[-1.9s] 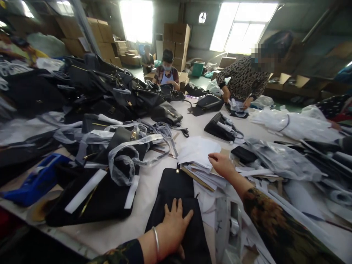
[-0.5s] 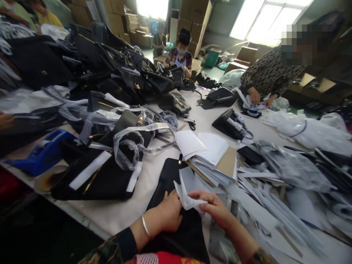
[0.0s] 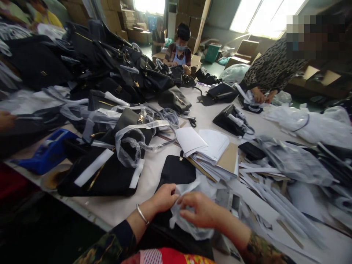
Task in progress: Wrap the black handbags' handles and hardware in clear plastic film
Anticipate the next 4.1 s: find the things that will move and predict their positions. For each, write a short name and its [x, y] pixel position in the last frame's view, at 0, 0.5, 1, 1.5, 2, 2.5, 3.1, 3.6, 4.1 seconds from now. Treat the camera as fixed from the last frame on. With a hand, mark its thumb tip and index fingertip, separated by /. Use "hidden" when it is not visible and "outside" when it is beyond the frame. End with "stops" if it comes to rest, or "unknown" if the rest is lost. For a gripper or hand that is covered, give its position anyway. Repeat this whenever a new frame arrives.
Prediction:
black flap handbag with gold buckle: [176, 205] [172, 196] [175, 195] [176, 194] [178, 195] [180, 201] [174, 206] [177, 203] [177, 203]
translucent white wrapping sheet: [194, 209] [201, 217] [203, 216] [207, 219] [205, 220] [213, 197] [194, 205] [190, 200] [186, 201]
white wrapping sheet: [190, 140] [187, 138] [207, 137] [212, 142] stops
left hand: [178, 196]/[180, 196] [184, 222]/[192, 189] [180, 227]/[191, 211] [180, 227]/[192, 209] [187, 208]/[188, 193] [188, 201]/[181, 180] [183, 196]/[183, 197] [166, 179]/[167, 183] [164, 178]/[165, 181]
right hand: [182, 211]/[181, 211] [187, 151]/[182, 143] [221, 147]/[209, 143] [221, 184]/[212, 173] [208, 189]/[202, 182] [211, 172]/[214, 166] [188, 181]/[187, 174] [202, 179]/[200, 170] [201, 184]/[200, 173]

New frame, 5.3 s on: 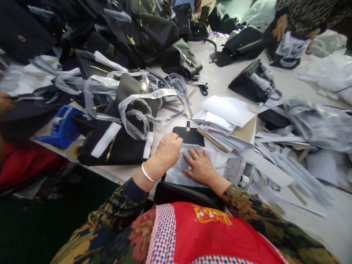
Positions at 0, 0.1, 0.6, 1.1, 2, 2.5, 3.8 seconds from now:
left hand: [181, 148]/[183, 145] [192, 158]/[193, 158] [189, 178]/[193, 154] stops
right hand: [185, 171]/[184, 155] [184, 171]/[184, 158] [200, 159]/[205, 148] [201, 149]/[201, 147] [195, 151]/[196, 150] [192, 151]/[195, 151] [194, 140]/[195, 140]

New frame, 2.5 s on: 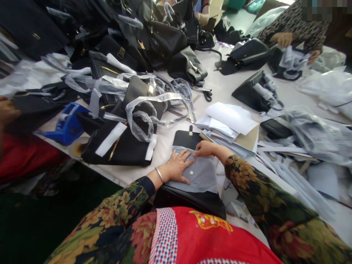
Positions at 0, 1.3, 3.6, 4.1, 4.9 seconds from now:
black flap handbag with gold buckle: [190, 173] [190, 173] [195, 165] [191, 176] [191, 172]
white foam strip: hidden hidden hidden [182, 143] [183, 152]
right hand: [194, 155]/[197, 155] [197, 144]/[198, 144] unknown

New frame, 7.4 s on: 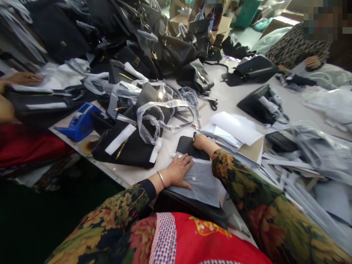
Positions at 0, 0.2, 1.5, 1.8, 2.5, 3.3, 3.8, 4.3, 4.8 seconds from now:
black flap handbag with gold buckle: [194, 179] [194, 180] [189, 182] [190, 184] [191, 187] [194, 190] stops
translucent white wrapping sheet: [198, 180] [198, 180] [190, 191] [191, 190] [186, 191] [182, 190] [181, 191] [197, 198] [197, 198]
left hand: [193, 189]/[194, 163] [193, 188]/[194, 163] [187, 185]/[189, 170] [182, 181]/[181, 171] [178, 179]/[179, 169] [188, 222]/[185, 210] [185, 222]/[186, 210] [184, 224]/[191, 206] [183, 226]/[189, 208]
right hand: [195, 143]/[195, 140] [195, 139]/[195, 133] [195, 178]/[194, 176] [197, 180]/[194, 179] [198, 186]/[192, 183] [196, 200]/[192, 185] [191, 194]/[193, 185] [194, 175]/[197, 182] [194, 176]/[195, 180]

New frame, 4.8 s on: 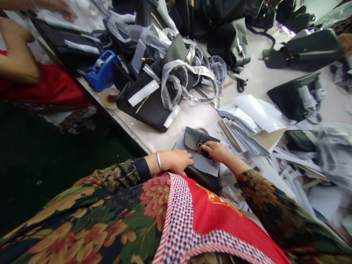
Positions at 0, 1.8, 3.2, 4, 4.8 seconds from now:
translucent white wrapping sheet: [201, 162] hidden [199, 161] [198, 161] [193, 159]
right hand: [202, 146]/[201, 150] [203, 158]/[200, 156] [201, 151]/[199, 153] [201, 154]/[200, 154] [198, 158]/[198, 148]

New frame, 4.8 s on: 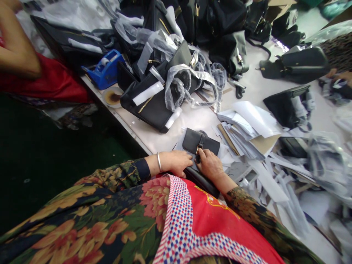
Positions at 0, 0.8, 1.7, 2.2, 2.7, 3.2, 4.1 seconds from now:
left hand: [185, 179]/[190, 168] [186, 178]/[190, 168] [185, 179]/[189, 168] [185, 179]/[190, 168] [185, 178]/[190, 167] [185, 179]/[188, 170] [192, 152]/[189, 149]
right hand: [198, 159]/[198, 150] [202, 147]/[205, 154] [200, 154]/[199, 154] [201, 156]/[198, 151] [201, 159]/[198, 154] [206, 160]/[206, 151] [213, 157]/[213, 156]

